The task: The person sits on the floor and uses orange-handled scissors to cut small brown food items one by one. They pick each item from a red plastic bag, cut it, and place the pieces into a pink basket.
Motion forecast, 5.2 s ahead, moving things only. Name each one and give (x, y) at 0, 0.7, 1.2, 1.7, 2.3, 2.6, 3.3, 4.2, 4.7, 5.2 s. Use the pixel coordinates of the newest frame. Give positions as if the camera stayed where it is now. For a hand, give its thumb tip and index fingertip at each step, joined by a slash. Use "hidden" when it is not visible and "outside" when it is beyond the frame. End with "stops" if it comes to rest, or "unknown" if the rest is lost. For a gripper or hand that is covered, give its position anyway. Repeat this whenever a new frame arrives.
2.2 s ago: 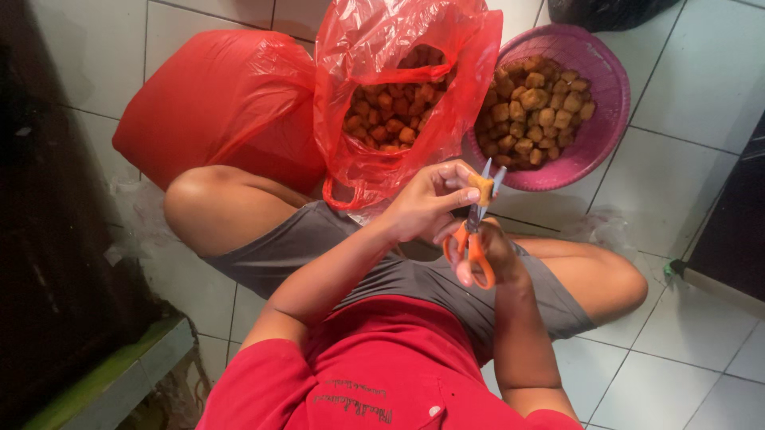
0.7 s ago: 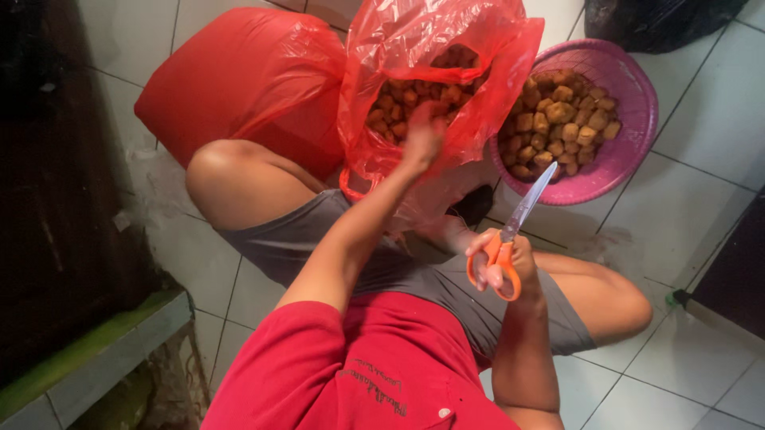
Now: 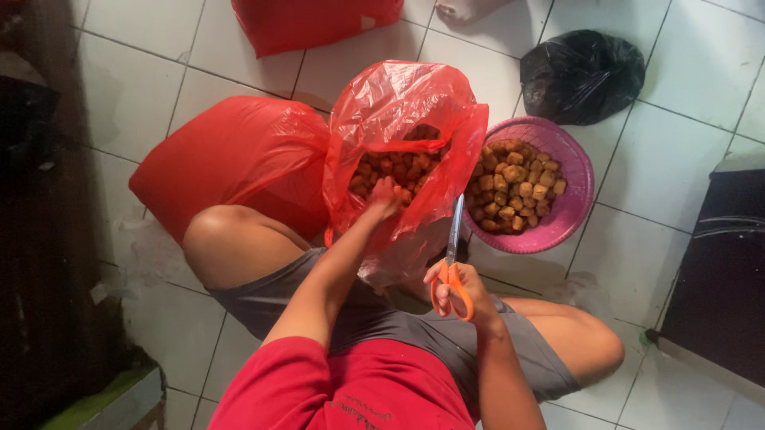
orange-handled scissors: (451, 259) (461, 259) (468, 266) (470, 270) (466, 263) (460, 254) (487, 269) (459, 262) stops
fried tofu cube: hidden (454, 175) (480, 178) (489, 225) (488, 224) (470, 210) hidden hidden hidden hidden
fried tofu cube: hidden hidden hidden hidden hidden hidden hidden (422, 185) (465, 189) (471, 228)
left hand: (403, 183)/(396, 177) (440, 173)/(450, 162) (467, 173)/(479, 157) (487, 229)/(496, 201) (481, 226)/(487, 208) (464, 207)/(465, 202) (403, 184)/(398, 164) (419, 180)/(430, 182) (452, 186)/(467, 190) (469, 227)/(474, 232)
right hand: (443, 288)/(431, 281) (453, 290)/(435, 279) (479, 322)/(432, 288) (459, 307)/(439, 284) (455, 284)/(442, 278) (462, 269)/(437, 274) (479, 312)/(456, 289) (453, 291)/(436, 284) (472, 304)/(435, 294) (448, 300)/(432, 285)

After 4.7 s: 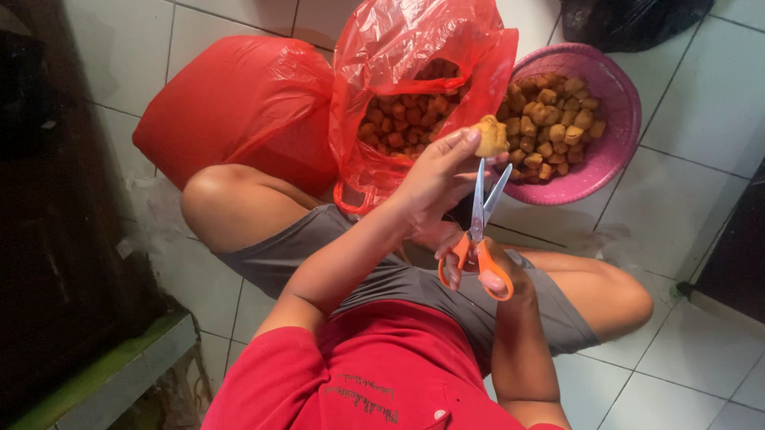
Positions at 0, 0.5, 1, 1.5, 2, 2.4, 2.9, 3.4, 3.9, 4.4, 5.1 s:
orange-handled scissors: (477, 231) (481, 226) (478, 224) (460, 231) (476, 233) (472, 229) (474, 217) (475, 231) (477, 230) (477, 221) (465, 239)
fried tofu cube: (489, 137) (495, 184) (496, 185) (460, 151) hidden hidden hidden hidden hidden hidden hidden
fried tofu cube: hidden hidden hidden hidden hidden hidden (460, 126) (483, 152) (493, 197) (484, 183) (543, 116)
left hand: (473, 135)/(492, 139) (492, 182)/(499, 187) (494, 191)/(499, 181) (472, 148)/(467, 141) (421, 133)/(415, 112) (408, 154)/(397, 133) (455, 139)/(462, 122) (476, 157)/(492, 141) (485, 202)/(490, 191) (473, 187)/(487, 176) (477, 125)/(474, 106)
right hand: (493, 269)/(452, 256) (467, 262)/(450, 245) (460, 245)/(461, 236) (444, 271)/(433, 257) (473, 272)/(447, 258) (458, 262)/(446, 255) (483, 258)/(444, 239) (500, 262)/(443, 257) (458, 269)/(450, 252) (461, 259)/(452, 242) (455, 273)/(441, 266)

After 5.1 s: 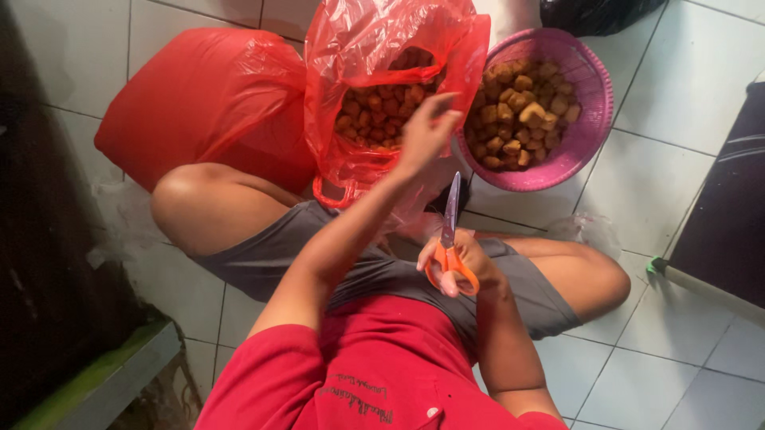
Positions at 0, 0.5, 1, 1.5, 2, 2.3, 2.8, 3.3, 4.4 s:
orange-handled scissors: (448, 238) (457, 223) (460, 220) (452, 210) (459, 227) (465, 234) (456, 227) (453, 218) (465, 226)
fried tofu cube: hidden hidden hidden hidden (458, 135) (472, 182) (455, 153) (468, 179) (516, 122)
left hand: (456, 114)/(453, 94) (385, 125)/(376, 98) (391, 129)/(395, 116) (399, 94)/(404, 126) (448, 126)/(471, 123) (478, 182)/(489, 186) (448, 145)/(467, 153) (459, 172)/(479, 178) (518, 140)/(498, 95)
right hand: (439, 273)/(425, 266) (445, 265)/(433, 252) (454, 255)/(436, 249) (453, 246)/(426, 240) (482, 259)/(440, 244) (490, 275)/(454, 253) (462, 284)/(438, 260) (437, 259)/(428, 242) (468, 258)/(437, 252)

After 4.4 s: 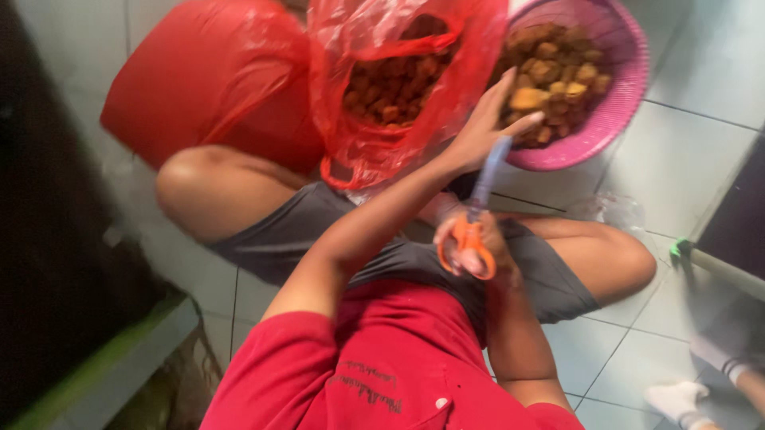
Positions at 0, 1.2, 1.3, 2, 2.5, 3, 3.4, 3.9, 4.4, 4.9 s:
orange-handled scissors: (475, 210) (466, 213) (469, 209) (471, 193) (460, 196) (482, 202) (476, 197) (458, 203) (473, 211) (472, 201)
fried tofu cube: hidden (476, 154) (477, 165) (468, 148) (444, 116) hidden hidden hidden hidden hidden
fried tofu cube: hidden hidden hidden hidden hidden hidden hidden (462, 111) (477, 171) (477, 167)
left hand: (532, 118)/(510, 71) (468, 156)/(475, 154) (471, 169)/(477, 163) (457, 148)/(470, 135) (451, 111)/(442, 108) (402, 109)/(396, 86) (395, 120)/(386, 106) (461, 113)/(473, 107) (481, 181)/(473, 176) (485, 183)/(481, 165)
right hand: (478, 244)/(446, 237) (488, 228)/(438, 238) (467, 220)/(437, 238) (454, 227)/(448, 216) (445, 236)/(433, 224) (464, 241)/(452, 227) (462, 234)/(450, 221) (473, 249)/(427, 226) (465, 239)/(446, 235) (456, 241)/(450, 222)

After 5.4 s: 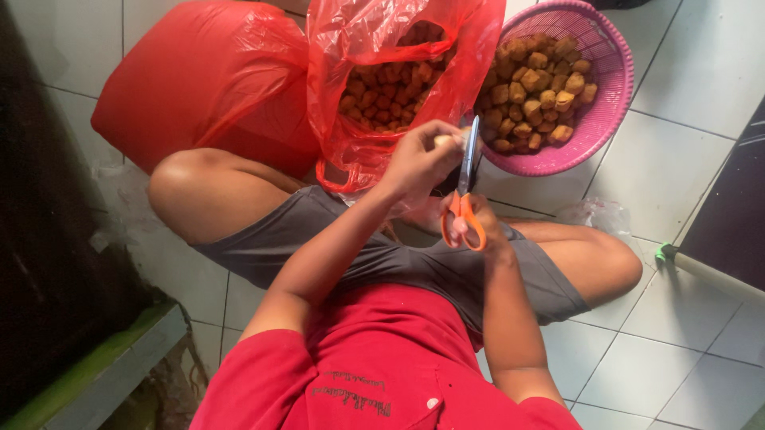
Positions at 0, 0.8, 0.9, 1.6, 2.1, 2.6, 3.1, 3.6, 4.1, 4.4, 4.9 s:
orange-handled scissors: (464, 189) (482, 196) (477, 204) (458, 207) (475, 215) (462, 202) (463, 191) (438, 235) (479, 206) (468, 207) (455, 203)
fried tofu cube: hidden hidden hidden (450, 122) (483, 165) (481, 170) (472, 150) (516, 84) hidden hidden hidden
left hand: (452, 146)/(455, 144) (377, 109)/(362, 85) (366, 107)/(362, 88) (438, 122)/(447, 105) (479, 166)/(487, 142) (477, 182)/(479, 154) (462, 149)/(470, 139) (447, 71)/(442, 45) (393, 133)/(387, 126) (402, 125)/(400, 113) (422, 111)/(434, 97)
right hand: (457, 223)/(444, 215) (479, 244)/(454, 225) (475, 244)/(452, 229) (465, 233)/(425, 235) (488, 237)/(443, 246) (443, 237)/(437, 220) (447, 228)/(439, 213) (431, 287)/(420, 254) (463, 246)/(447, 229) (450, 246)/(440, 230) (471, 240)/(427, 229)

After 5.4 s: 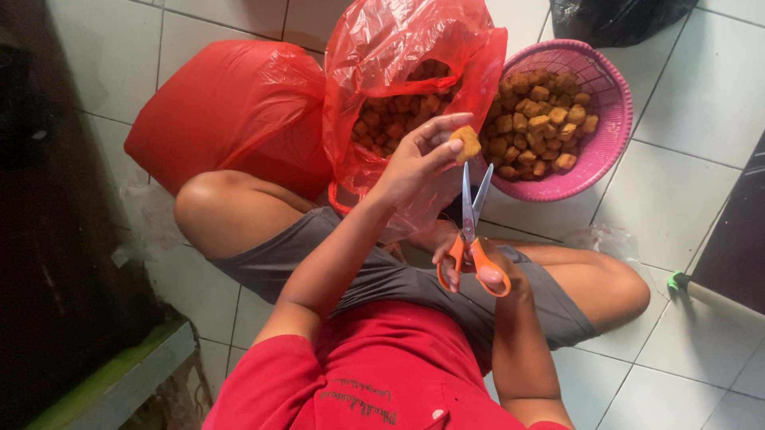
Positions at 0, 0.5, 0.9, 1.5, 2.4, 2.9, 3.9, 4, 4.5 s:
orange-handled scissors: (469, 229) (471, 232) (468, 225) (465, 212) (490, 218) (471, 211) (477, 221) (476, 220) (475, 210)
fried tofu cube: (465, 143) (479, 189) (481, 184) (466, 167) hidden hidden hidden hidden hidden
fried tofu cube: hidden hidden hidden hidden hidden (464, 126) (491, 185) (488, 184) (478, 168)
left hand: (459, 144)/(468, 116) (479, 196)/(486, 154) (482, 196)/(489, 170) (457, 169)/(464, 159) (410, 135)/(395, 121) (452, 127)/(464, 119) (484, 188)/(493, 182) (490, 203)/(491, 179) (464, 165)/(480, 161)
right hand: (487, 263)/(438, 258) (459, 266)/(444, 256) (450, 259)/(447, 241) (454, 237)/(443, 233) (486, 261)/(464, 245) (479, 246)/(443, 238) (461, 251)/(454, 241) (464, 245)/(459, 240) (467, 231)/(454, 233)

